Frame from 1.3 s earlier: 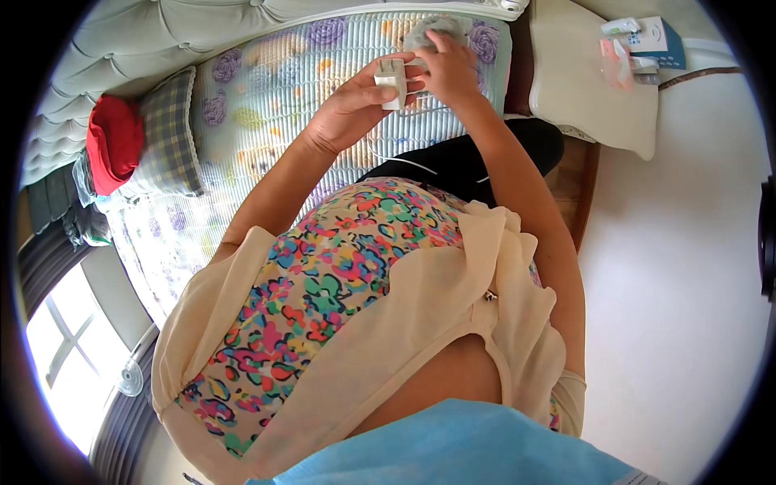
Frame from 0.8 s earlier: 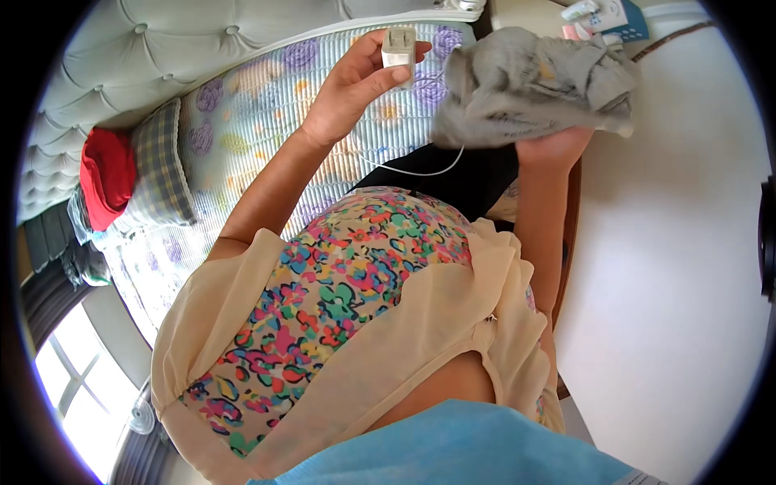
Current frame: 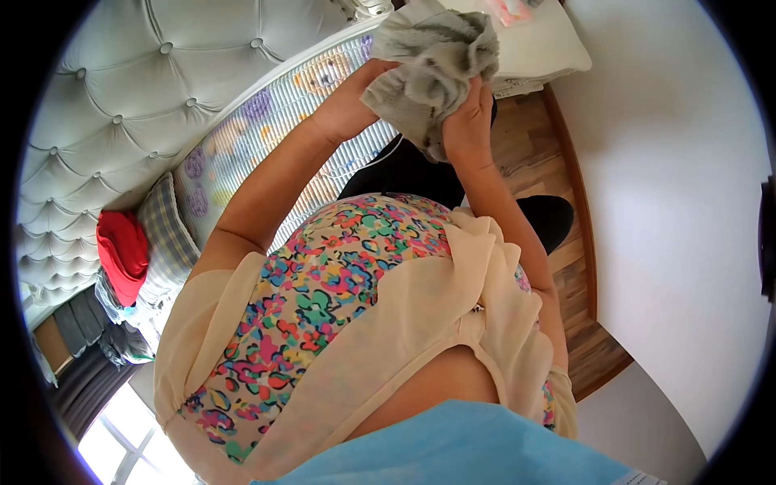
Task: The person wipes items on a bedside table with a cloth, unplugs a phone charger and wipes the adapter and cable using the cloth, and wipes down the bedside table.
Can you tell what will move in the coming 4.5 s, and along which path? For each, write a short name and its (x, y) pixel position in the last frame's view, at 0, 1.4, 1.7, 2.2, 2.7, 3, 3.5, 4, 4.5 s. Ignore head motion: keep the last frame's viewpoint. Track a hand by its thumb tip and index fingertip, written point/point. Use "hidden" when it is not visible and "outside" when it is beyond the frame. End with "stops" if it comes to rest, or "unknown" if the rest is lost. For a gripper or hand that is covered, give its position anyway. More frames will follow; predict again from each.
white charger adapter: hidden hidden (508, 117) (512, 107) (515, 96) (522, 108) (518, 102) (534, 140) (501, 153)
gray cloth: (430, 70) (491, 74) (529, 97) (536, 114) (532, 114) (540, 121) (549, 121) (557, 134) (547, 137)
white charging cable: (378, 159) (405, 65) (422, 77) (432, 84) (437, 84) (436, 88) (441, 86) (448, 90) (408, 190)
left hand: (418, 92)/(423, 71) (461, 81)/(480, 76) (492, 110)/(509, 102) (495, 100)/(515, 103) (507, 91)/(528, 94) (508, 103)/(525, 108) (515, 123)/(530, 100) (516, 162)/(541, 111) (500, 173)/(523, 144)
right hand: (452, 73)/(452, 52) (484, 98)/(496, 63) (539, 94)/(517, 75) (521, 115)/(507, 94) (532, 115)/(517, 97) (535, 117)/(531, 96) (523, 127)/(524, 102) (590, 138)/(569, 108) (536, 134)/(543, 111)

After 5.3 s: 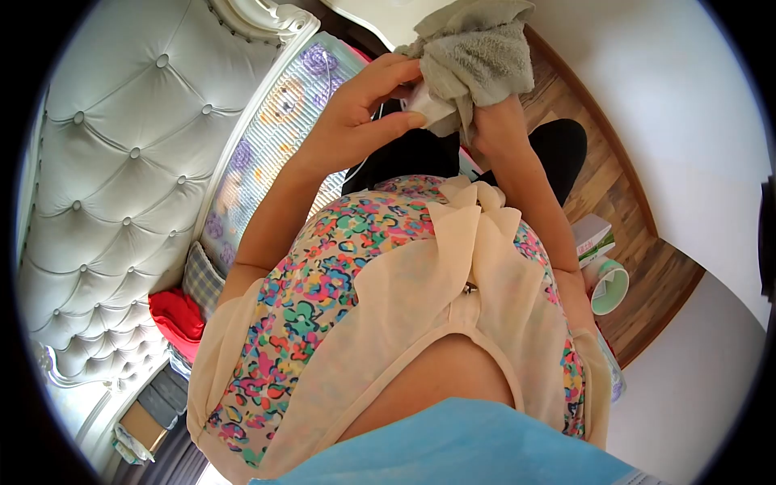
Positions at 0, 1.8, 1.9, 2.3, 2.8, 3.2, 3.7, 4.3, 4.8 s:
white charger adapter: (430, 105) (407, 72) (414, 74) (443, 87) (434, 102) (442, 82) (437, 69) (438, 79) (419, 68)
gray cloth: (473, 58) (484, 75) (462, 75) (489, 71) (495, 82) (486, 85) (484, 90) (491, 85) (496, 87)
white charging cable: (353, 173) (354, 168) (328, 88) (348, 181) (334, 98) (438, 132) (438, 127) (439, 128) (423, 128)
left hand: (419, 121)/(433, 70) (415, 94)/(404, 49) (424, 86)/(411, 40) (446, 112)/(451, 46) (442, 111)/(457, 64) (439, 108)/(435, 61) (445, 105)/(421, 52) (446, 111)/(421, 58) (416, 102)/(404, 43)
right hand: (441, 87)/(443, 51) (499, 72)/(472, 52) (436, 99)/(445, 61) (461, 87)/(469, 58) (450, 99)/(461, 65) (462, 99)/(463, 70) (505, 63)/(488, 54) (463, 93)/(467, 67) (482, 86)/(485, 70)

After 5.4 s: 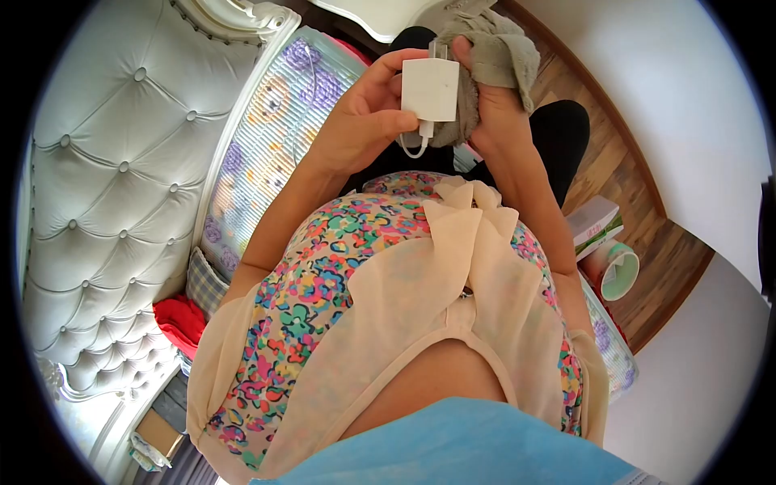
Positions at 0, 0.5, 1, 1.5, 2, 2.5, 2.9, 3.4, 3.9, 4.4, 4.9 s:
white charger adapter: (429, 89) (416, 68) (423, 82) (433, 89) (415, 58) (426, 79) (419, 70) (400, 89) (390, 65) (396, 81) (373, 60)
gray cloth: (489, 63) (482, 61) (489, 67) (494, 61) (476, 73) (474, 67) (488, 76) (456, 73) (484, 58) (459, 68) (445, 83)
white charging cable: (415, 154) (411, 134) (403, 141) (412, 146) (408, 118) (413, 128) (430, 138) (419, 144) (413, 126) (417, 129) (394, 121)
left hand: (419, 121)/(426, 55) (408, 77)/(419, 43) (411, 77)/(435, 49) (416, 87)/(440, 58) (399, 55)/(410, 43) (409, 68)/(417, 67) (386, 54)/(425, 47) (393, 56)/(428, 55) (367, 39)/(410, 37) (379, 45)/(422, 46) (352, 34)/(404, 33)
right hand: (467, 48)/(461, 33) (439, 94)/(433, 62) (442, 79)/(442, 63) (444, 71)/(449, 47) (426, 108)/(425, 72) (443, 80)/(434, 48) (494, 44)/(486, 34) (426, 101)/(417, 75) (493, 51)/(485, 33) (409, 89)/(400, 60) (415, 87)/(404, 50)

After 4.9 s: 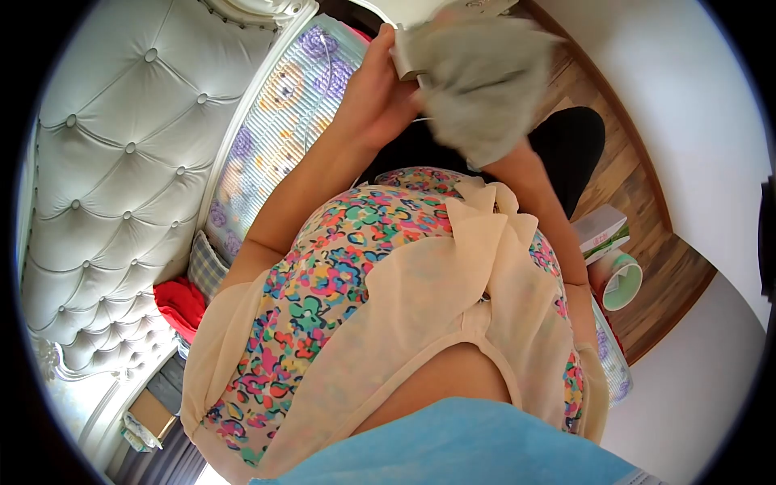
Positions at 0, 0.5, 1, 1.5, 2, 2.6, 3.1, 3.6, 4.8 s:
white charger adapter: (404, 53) (350, 18) (404, 44) (454, 43) (476, 89) (475, 85) (467, 56) (463, 89) (313, 112)
gray cloth: (480, 85) (531, 64) (558, 79) (600, 103) (528, 98) (516, 102) (549, 101) (523, 96) (404, 96)
white charging cable: (421, 119) (438, 121) (451, 138) (498, 153) (459, 169) (460, 169) (473, 170) (444, 163) (356, 144)
left hand: (384, 24)/(438, 28) outside (386, 17)/(430, 29) (427, 19)/(469, 28) (478, 74)/(505, 75) (476, 120)/(496, 98) (449, 40)/(469, 43) (463, 71)/(473, 78) (300, 102)/(324, 92)
right hand: (448, 86)/(440, 46) (542, 88)/(534, 65) (587, 122)/(595, 89) (652, 144)/(636, 90) (485, 118)/(494, 84) (467, 125)/(478, 88) (533, 107)/(550, 76) (512, 102)/(514, 80) (379, 113)/(368, 95)

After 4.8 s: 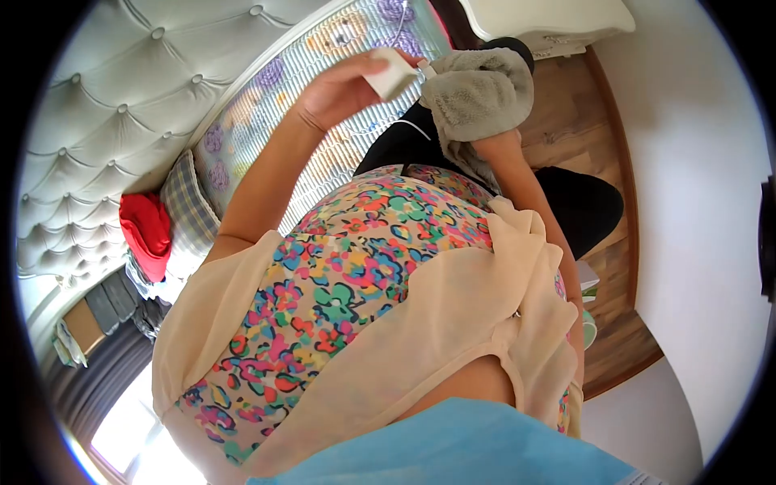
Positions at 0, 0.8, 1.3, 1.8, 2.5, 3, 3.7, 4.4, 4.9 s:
white charger adapter: (390, 74) (407, 102) (404, 96) (360, 74) (523, 129) (551, 130) (534, 145) (555, 135) (536, 146)
gray cloth: (478, 99) (513, 104) (556, 118) (640, 168) (561, 140) (560, 146) (572, 145) (574, 166) (574, 169)
white charging cable: (412, 125) (471, 165) (478, 168) (386, 64) stops
left hand: (385, 58)/(409, 59) (402, 93)/(424, 89) (395, 83)/(415, 83) (352, 65)/(365, 55) (527, 118)/(545, 125) (549, 113)/(562, 130) (546, 137)/(549, 131) (549, 157)/(572, 126) (522, 158)/(553, 141)
right hand: (444, 104)/(443, 81) (482, 116)/(485, 94) (538, 132)/(549, 111) (657, 208)/(654, 164) (516, 156)/(536, 132) (525, 155)/(535, 132) (533, 151)/(554, 125) (558, 169)/(564, 151) (547, 167)/(555, 150)

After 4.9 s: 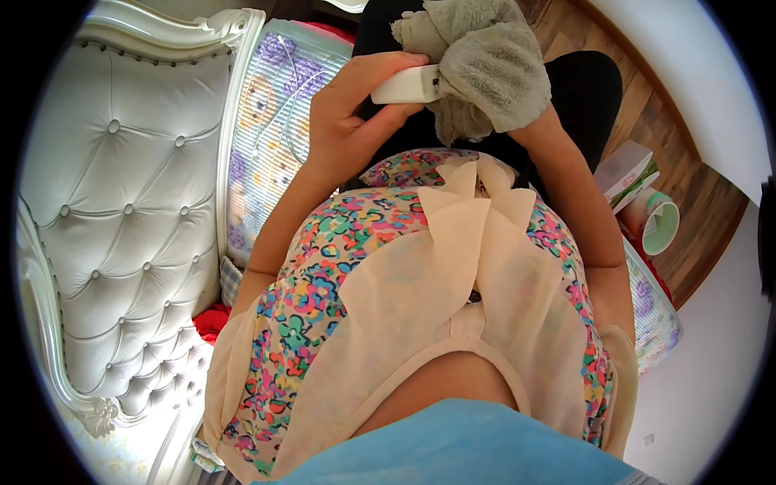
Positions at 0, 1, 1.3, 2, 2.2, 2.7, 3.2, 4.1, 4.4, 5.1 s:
white charger adapter: (407, 85) (411, 83) (395, 69) (400, 103) (405, 106) (414, 114) (407, 93) (399, 95) (399, 94) (393, 101)
gray cloth: (483, 68) (478, 69) (489, 69) (481, 79) (469, 78) (472, 72) (485, 68) (475, 75) (474, 75) (477, 83)
left hand: (410, 106)/(416, 66) (414, 105)/(416, 60) (384, 92)/(387, 43) (403, 126)/(416, 80) (409, 130)/(423, 83) (408, 127)/(423, 83) (396, 119)/(404, 62) (412, 118)/(420, 73) (411, 115)/(419, 70) (379, 109)/(394, 62)
right hand: (457, 88)/(439, 68) (467, 88)/(448, 73) (475, 86)/(463, 67) (454, 107)/(435, 81) (442, 121)/(429, 95) (450, 89)/(449, 74) (479, 80)/(473, 60) (470, 94)/(449, 73) (472, 88)/(451, 69) (463, 97)/(439, 74)

